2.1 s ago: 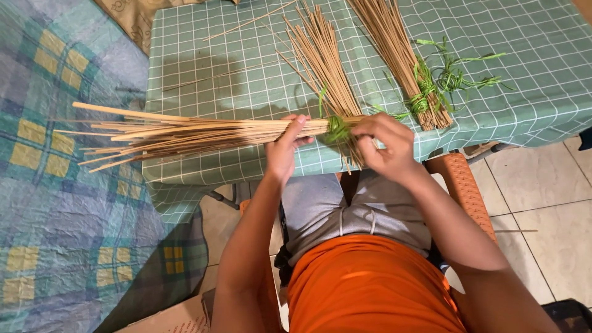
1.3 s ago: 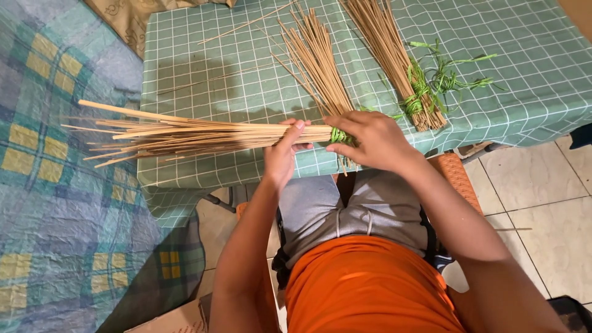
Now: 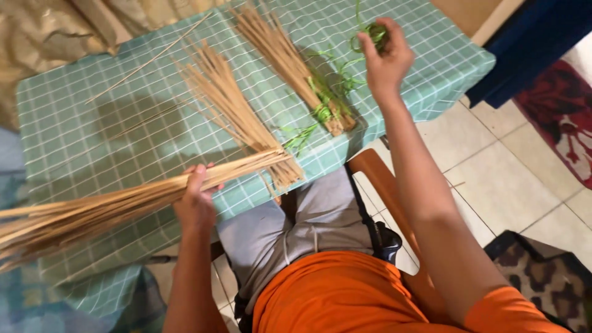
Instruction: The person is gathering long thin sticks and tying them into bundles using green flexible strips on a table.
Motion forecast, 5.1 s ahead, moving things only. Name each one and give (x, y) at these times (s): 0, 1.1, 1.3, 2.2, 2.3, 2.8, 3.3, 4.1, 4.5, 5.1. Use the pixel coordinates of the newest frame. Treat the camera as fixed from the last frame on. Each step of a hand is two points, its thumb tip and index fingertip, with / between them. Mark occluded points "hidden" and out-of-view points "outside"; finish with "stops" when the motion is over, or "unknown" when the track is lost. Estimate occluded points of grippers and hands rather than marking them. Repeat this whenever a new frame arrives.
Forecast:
bundle of thin sticks: (134, 202) (155, 140) (203, 91) hidden hidden hidden hidden hidden hidden hidden
bundle of thin sticks: (287, 70) (287, 70) (287, 70) (287, 70) (287, 66) (287, 60) (288, 60) (202, 208) (191, 195) (180, 201)
green tying strip: (372, 37) (346, 80) (346, 80) hidden hidden hidden hidden hidden hidden hidden
green tying strip: (320, 115) (320, 115) (320, 115) (320, 115) (320, 115) (321, 99) (319, 107) (289, 168) (284, 170) (278, 166)
left hand: (202, 169)/(199, 168) (229, 168)/(228, 166) (211, 163)/(222, 150) (243, 150)/(242, 145) (246, 158)/(248, 157) (238, 172)/(241, 177) (232, 168)/(236, 174) (239, 191)/(242, 154) (227, 173)/(251, 167) (225, 174)/(242, 170)
right hand: (360, 32)/(377, 20) (260, 203)/(250, 175) (284, 161)/(274, 127) (299, 123)/(301, 113) (318, 115)/(328, 108) (319, 110)/(329, 99) (324, 117)/(329, 111) (301, 154)/(296, 150) (295, 163)/(285, 148) (294, 159)/(292, 136)

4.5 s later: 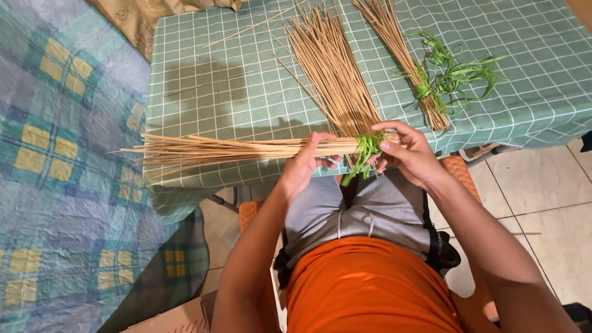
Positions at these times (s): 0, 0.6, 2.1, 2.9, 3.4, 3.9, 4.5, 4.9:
bundle of thin sticks: (268, 148) (259, 150) (242, 130) (289, 81) (342, 82) hidden hidden hidden
bundle of thin sticks: (405, 60) (405, 60) (405, 60) (405, 60) (405, 60) (405, 60) (405, 60) (399, 50)
green tying strip: (367, 147) (363, 141) (482, 42) hidden hidden hidden hidden hidden
left hand: (313, 134)/(333, 136) (311, 134)/(325, 136) (309, 150)/(315, 152) (340, 107)/(343, 118) (326, 85)/(310, 86) (329, 88)/(313, 84) (348, 86)/(333, 75) (341, 98)/(336, 93)
right hand: (380, 143)/(373, 127) (380, 139)/(386, 117) (468, 32)/(477, 32) (346, 154)/(345, 104) (359, 108)/(363, 86) (355, 90)/(359, 68) (363, 83)/(363, 69) (418, 98)/(432, 97)

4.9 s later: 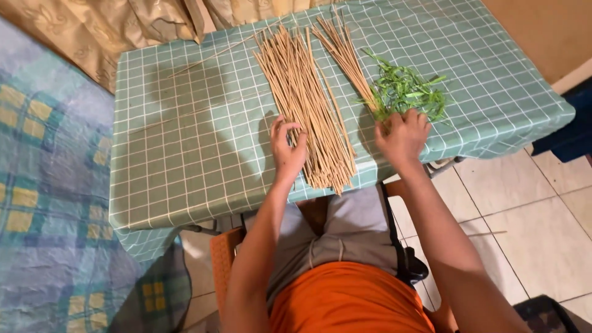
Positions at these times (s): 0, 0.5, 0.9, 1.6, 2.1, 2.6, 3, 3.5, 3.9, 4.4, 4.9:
bundle of thin sticks: (357, 78) (357, 75) (347, 62) (233, 176) (218, 179) (221, 180) (223, 181) (234, 184) (236, 190) (241, 186) (247, 176)
green tying strip: (380, 112) (378, 106) (373, 103) (311, 165) (293, 158) (296, 162) (299, 163) (311, 167) (320, 173) (328, 162) (332, 147)
tangle of green strips: (409, 91) (409, 91) (409, 91) (409, 91) (409, 91) (388, 92) (380, 103) stops
left hand: (303, 132)/(298, 128) (297, 157)/(297, 158) (283, 171)/(284, 170) (261, 160)/(269, 164) (240, 158)/(252, 166) (244, 163)/(256, 171) (243, 162)/(260, 169) (256, 172)/(281, 166) (275, 183)/(297, 170) (272, 167)/(288, 169) (240, 165)/(262, 167)
right hand: (377, 124)/(389, 124) (383, 125)/(395, 122) (376, 120)/(383, 117) (331, 160)/(328, 143) (357, 151)/(356, 133) (411, 69)/(413, 58) (389, 131)/(367, 92) (322, 174)/(320, 170) (337, 169)/(333, 171) (349, 156)/(342, 162) (369, 137)/(374, 133)

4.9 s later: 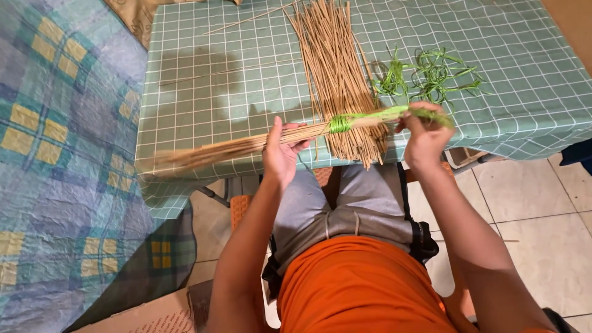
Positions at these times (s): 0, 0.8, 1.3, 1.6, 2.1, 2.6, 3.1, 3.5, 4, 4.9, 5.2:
bundle of thin sticks: (273, 140) (255, 142) (261, 145) (250, 143) (242, 141) (244, 141) (253, 136) (315, 70) (336, 81) hidden hidden
green tying strip: (365, 118) (383, 112) (335, 142) (330, 136) (373, 130) (482, 26) hidden hidden hidden hidden hidden
left hand: (274, 121)/(294, 127) (283, 122)/(293, 128) (295, 126)/(304, 132) (289, 123)/(300, 131) (283, 122)/(295, 131) (280, 124)/(289, 131) (291, 124)/(304, 138) (295, 116)/(319, 113) (289, 122)/(295, 123) (329, 84)/(323, 79) (335, 70)/(334, 66)
right hand: (407, 110)/(413, 105) (458, 82)/(473, 76) (330, 147)/(322, 130) (337, 142)/(331, 128) (387, 144)/(382, 128) (487, 19)/(499, 14) (363, 118)/(357, 101) (329, 135)/(341, 102) (342, 99)/(359, 85) (395, 81)/(388, 55) (392, 59)/(390, 55)

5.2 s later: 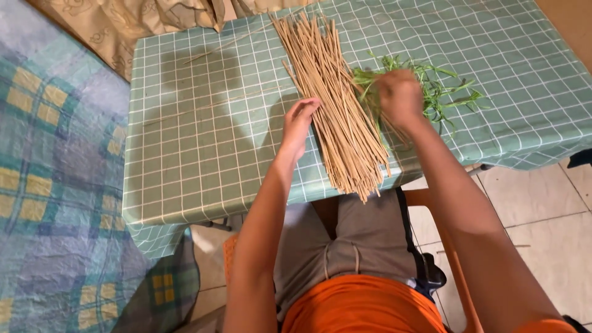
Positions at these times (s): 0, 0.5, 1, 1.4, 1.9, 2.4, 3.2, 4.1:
small bunch of thin sticks: hidden hidden hidden hidden hidden hidden (282, 146) (296, 144)
left hand: (319, 105)/(318, 99) (316, 97)/(303, 79) (316, 101)/(300, 83) (304, 107)/(315, 99) (335, 164)/(342, 162) (337, 189)/(346, 183) (304, 189)/(313, 185) (321, 193)/(319, 184)
right hand: (379, 84)/(377, 81) (412, 116)/(421, 109) (356, 138)/(355, 135) (366, 140)/(367, 141) (377, 156)/(378, 165) (365, 183)/(362, 184) (361, 170)/(367, 171) (349, 186)/(348, 194)

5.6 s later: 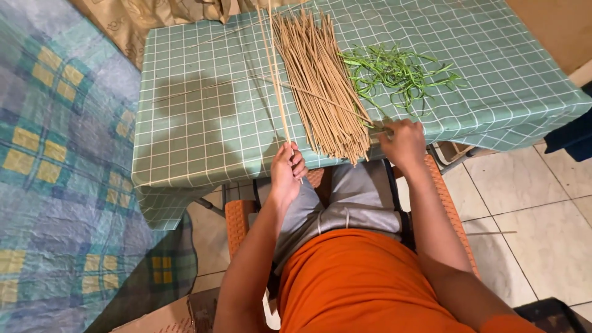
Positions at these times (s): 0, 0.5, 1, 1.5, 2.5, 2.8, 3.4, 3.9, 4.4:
small bunch of thin sticks: (278, 93) (277, 97) (279, 105) (303, 100) (305, 98) (314, 98) (270, 106) (284, 122) (287, 113)
left hand: (286, 142)/(294, 148) (288, 142)/(296, 145) (300, 142)/(309, 147) (308, 148)/(313, 139) (302, 145)/(310, 153) (305, 148)/(307, 165) (284, 141)/(298, 149) (298, 146)/(309, 150) (302, 147)/(310, 155)
right hand: (381, 136)/(384, 129) (393, 123)/(404, 103) (328, 159)/(338, 127) (323, 135)/(319, 108) (331, 93)/(325, 99) (414, 31)/(408, 21) (379, 102)/(391, 87) (325, 192)/(325, 177) (339, 152)/(340, 140)

